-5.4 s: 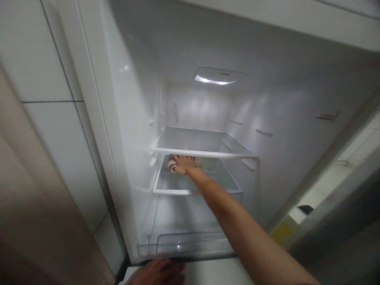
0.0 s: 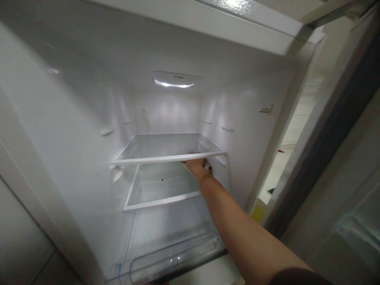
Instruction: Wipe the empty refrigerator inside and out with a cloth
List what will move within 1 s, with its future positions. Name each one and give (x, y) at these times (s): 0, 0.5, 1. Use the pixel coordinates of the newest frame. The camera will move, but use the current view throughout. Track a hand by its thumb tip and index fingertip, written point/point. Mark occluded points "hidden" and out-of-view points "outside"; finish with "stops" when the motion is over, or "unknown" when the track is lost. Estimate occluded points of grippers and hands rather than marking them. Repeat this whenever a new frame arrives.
purple and cream patterned cloth: (202, 164) (210, 174) (220, 188)

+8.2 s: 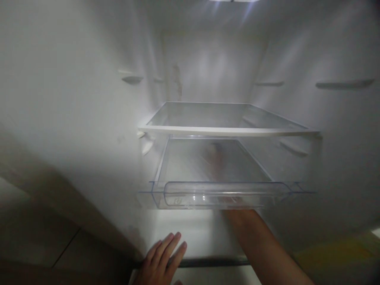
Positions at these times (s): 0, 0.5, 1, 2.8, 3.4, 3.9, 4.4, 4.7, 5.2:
purple and cream patterned cloth: hidden hidden (170, 218) (217, 211) (202, 219) (189, 226) outside hidden (196, 229)
left hand: (180, 270)/(185, 245) (181, 270)/(186, 245) (172, 271)/(183, 249) (172, 271)/(183, 252) (169, 267)/(184, 246) (174, 271)/(178, 249) outside unknown

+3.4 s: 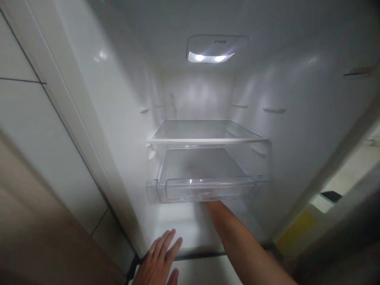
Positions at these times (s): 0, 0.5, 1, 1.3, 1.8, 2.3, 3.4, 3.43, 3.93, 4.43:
purple and cream patterned cloth: (196, 216) (186, 222) outside outside (189, 216) (187, 227) (175, 244) (176, 245) (188, 243) (238, 237)
left hand: (169, 261)/(182, 239) (173, 261)/(177, 243) (230, 277)/(217, 254) outside/(240, 275) (204, 245)/(198, 226) (203, 224)/(192, 207) (176, 257)/(184, 230) (179, 257)/(187, 230) (190, 256)/(192, 226) (245, 247)/(242, 223)

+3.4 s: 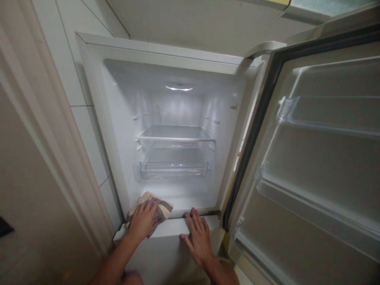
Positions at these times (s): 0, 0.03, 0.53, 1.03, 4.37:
purple and cream patterned cloth: (152, 211) (152, 212) (162, 211) (198, 208) hidden
left hand: (152, 219)/(160, 203) (154, 219)/(162, 203) (162, 219)/(166, 201) (201, 214)/(202, 199) unknown
right hand: (183, 235)/(187, 214) (183, 235)/(187, 214) (208, 273)/(205, 249) (202, 254)/(198, 230) unknown

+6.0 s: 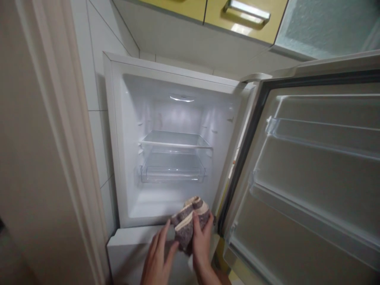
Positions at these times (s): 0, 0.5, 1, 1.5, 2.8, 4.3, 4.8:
purple and cream patterned cloth: hidden (188, 204) (170, 200) (154, 196) (165, 215) (118, 73) (226, 73)
left hand: (170, 244)/(168, 222) (150, 226)/(154, 209) (148, 227)/(156, 211) (145, 226)/(153, 214) (142, 227)/(146, 221) unknown

